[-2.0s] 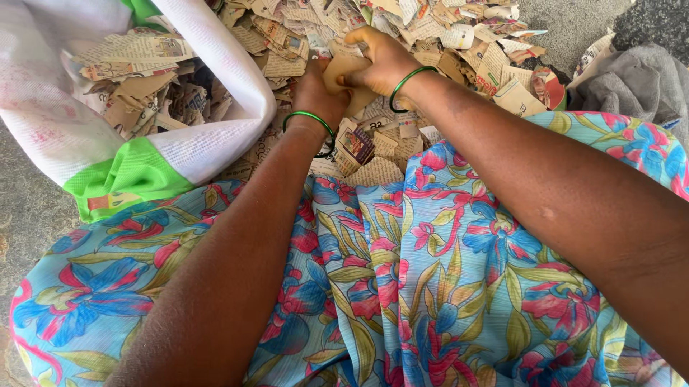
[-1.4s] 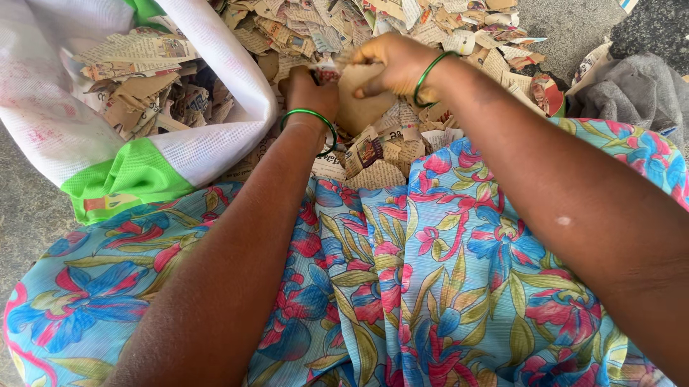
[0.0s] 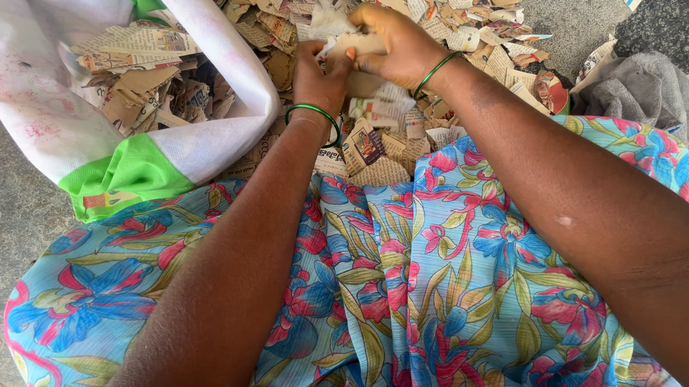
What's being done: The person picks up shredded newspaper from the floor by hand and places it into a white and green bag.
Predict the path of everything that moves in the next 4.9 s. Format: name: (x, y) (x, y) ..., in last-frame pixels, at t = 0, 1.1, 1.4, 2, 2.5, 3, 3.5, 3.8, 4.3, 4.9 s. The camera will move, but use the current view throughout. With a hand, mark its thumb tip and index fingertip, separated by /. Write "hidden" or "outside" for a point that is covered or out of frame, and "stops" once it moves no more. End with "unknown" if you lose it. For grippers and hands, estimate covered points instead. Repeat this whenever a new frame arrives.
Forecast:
bunch of newspaper scraps with rounded brown cardboard piece: (353, 52) (383, 59) (379, 67) (379, 67) (373, 60) (368, 59) (355, 62) outside (127, 38) hidden
left hand: (352, 56)/(326, 46) (347, 127)/(336, 108) (336, 71)/(336, 62) (360, 47)/(355, 31) (360, 56)/(346, 18) (361, 62)/(349, 62) (357, 73)/(340, 52) (310, 14)/outside (119, 57)/(96, 37) (125, 19)/(129, 36)
right hand: (351, 63)/(352, 34) (381, 58)/(384, 33) (381, 52)/(390, 36) (381, 59)/(409, 43) (370, 59)/(369, 26) (370, 47)/(365, 27) (358, 50)/(359, 38) outside (118, 52)/(114, 14) (195, 108)/(184, 96)

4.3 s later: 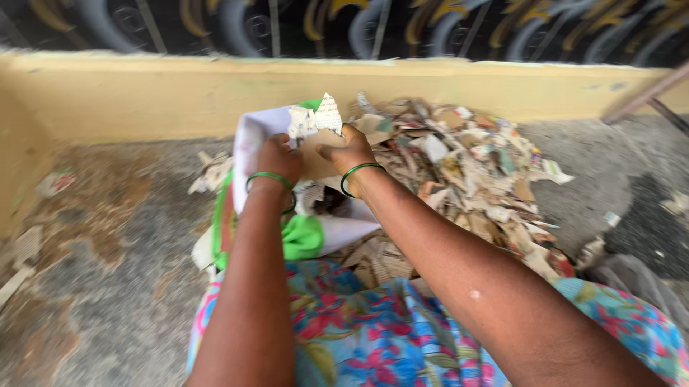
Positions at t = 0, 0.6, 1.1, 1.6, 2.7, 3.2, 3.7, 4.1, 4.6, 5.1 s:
bunch of newspaper scraps with rounded brown cardboard piece: (317, 142) hidden hidden (294, 172) stops
bunch of beige printed newspaper scraps: hidden hidden hidden hidden hidden (438, 195) (443, 196) (454, 175) (451, 178) (453, 172)
left hand: (304, 150)/(291, 136) (318, 132)/(307, 140) (306, 134)/(302, 137) (431, 168)/(424, 161) (454, 213)/(445, 198) (439, 187)/(425, 188) (436, 201)/(427, 183) (443, 185)/(420, 169) (442, 187)/(429, 174) (440, 179)/(430, 167)
right hand: (319, 149)/(322, 130) (317, 189)/(311, 179) (318, 176)/(309, 168) (438, 178)/(432, 171) (487, 201)/(488, 181) (448, 213)/(446, 184) (450, 208)/(455, 175) (464, 174)/(464, 164) (470, 164)/(469, 158) (457, 174)/(460, 159)

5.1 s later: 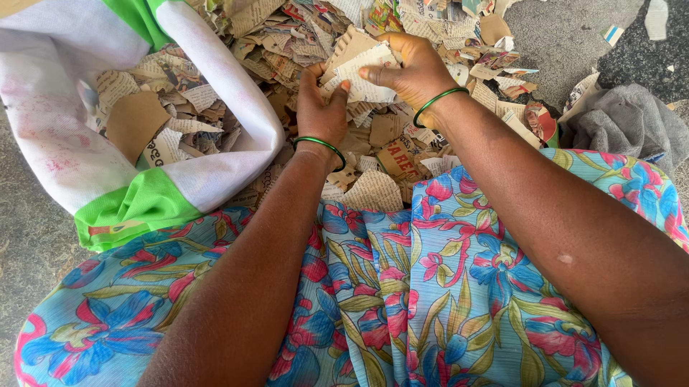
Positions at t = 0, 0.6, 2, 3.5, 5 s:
bunch of beige printed newspaper scraps: (361, 69) (357, 76) (159, 89) (160, 97) (160, 97)
left hand: (347, 84)/(331, 68) (343, 90)/(317, 65) (184, 131)/(148, 109) (360, 127)/(337, 87) (351, 114)/(323, 71)
right hand: (362, 73)/(365, 46) (357, 83)/(368, 55) (176, 121)/(176, 109) (369, 116)/(374, 73) (365, 113)/(373, 59)

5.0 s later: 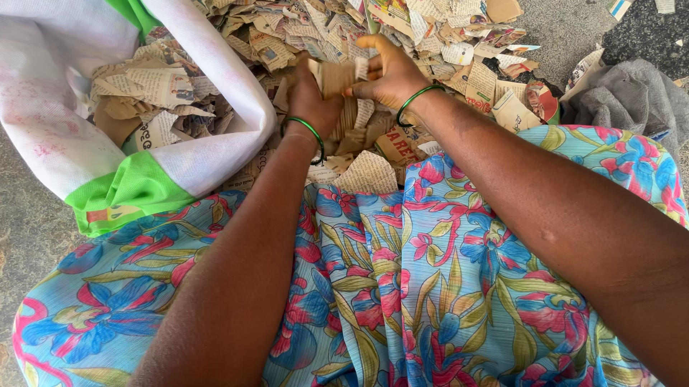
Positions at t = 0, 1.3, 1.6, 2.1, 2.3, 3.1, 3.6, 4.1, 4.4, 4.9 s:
bunch of scraps with corrugated cardboard and colourful clipping: (339, 81) (345, 67) (338, 77) (244, 14) (116, 50) (111, 96) (124, 101) (137, 106) stops
left hand: (337, 99)/(308, 55) (332, 80)/(313, 56) (327, 89)/(291, 53) (234, 26)/outside (86, 43)/outside (136, 64)/(141, 84) (132, 64)/(120, 73) (336, 156)/(328, 131) (310, 163)/(305, 127) (323, 177)/(300, 97)
right hand: (351, 97)/(358, 42) (348, 68)/(355, 42) (340, 78)/(352, 52) (250, 10)/outside (107, 39)/outside (158, 117)/(150, 104) (151, 88)/(127, 71) (353, 156)/(344, 135) (348, 195)/(321, 115) (352, 184)/(322, 107)

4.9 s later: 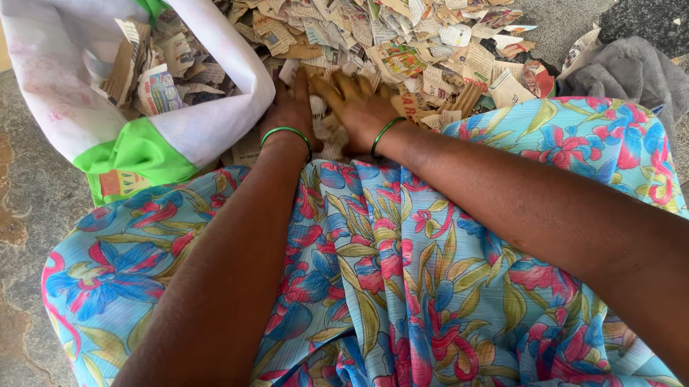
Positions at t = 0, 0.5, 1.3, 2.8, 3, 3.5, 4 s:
bunch of white and tan newspaper scraps with black lettering: (325, 113) (329, 85) (328, 45) (329, 35) (336, 24) outside (127, 80)
left hand: (318, 149)/(294, 69) (319, 92)/(278, 37) (325, 65)/(299, 63) (327, 55)/(302, 26) (327, 46)/(298, 6) (238, 7)/outside (102, 47)/(68, 41)
right hand: (347, 155)/(314, 77) (336, 111)/(339, 33) (331, 43)/(333, 18) (337, 40)/(335, 27) (345, 29)/(349, 7) outside (106, 78)/(84, 52)

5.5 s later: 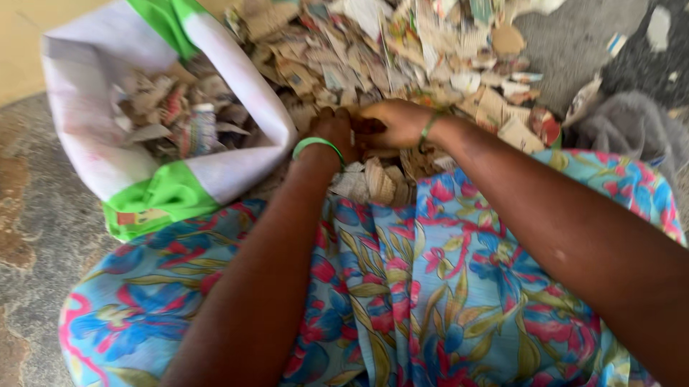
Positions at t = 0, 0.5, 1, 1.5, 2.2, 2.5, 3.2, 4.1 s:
bunch of newspaper scraps with small tan cardboard strip: hidden (358, 140) (368, 75) (375, 71) (368, 71) (369, 65) (263, 41) hidden
left hand: (362, 152)/(344, 116) (354, 172)/(345, 127) (363, 96)/(336, 82) (366, 111)/(353, 92) (374, 105)/(352, 75) (369, 105)/(358, 72) (274, 80)/(255, 55) (166, 73)/(170, 74)
right hand: (367, 145)/(356, 128) (366, 169)/(356, 144) (375, 74)/(371, 63) (387, 76)/(386, 61) (370, 81)/(377, 47) (379, 79)/(381, 46) (273, 50)/(283, 19) (212, 88)/(209, 92)

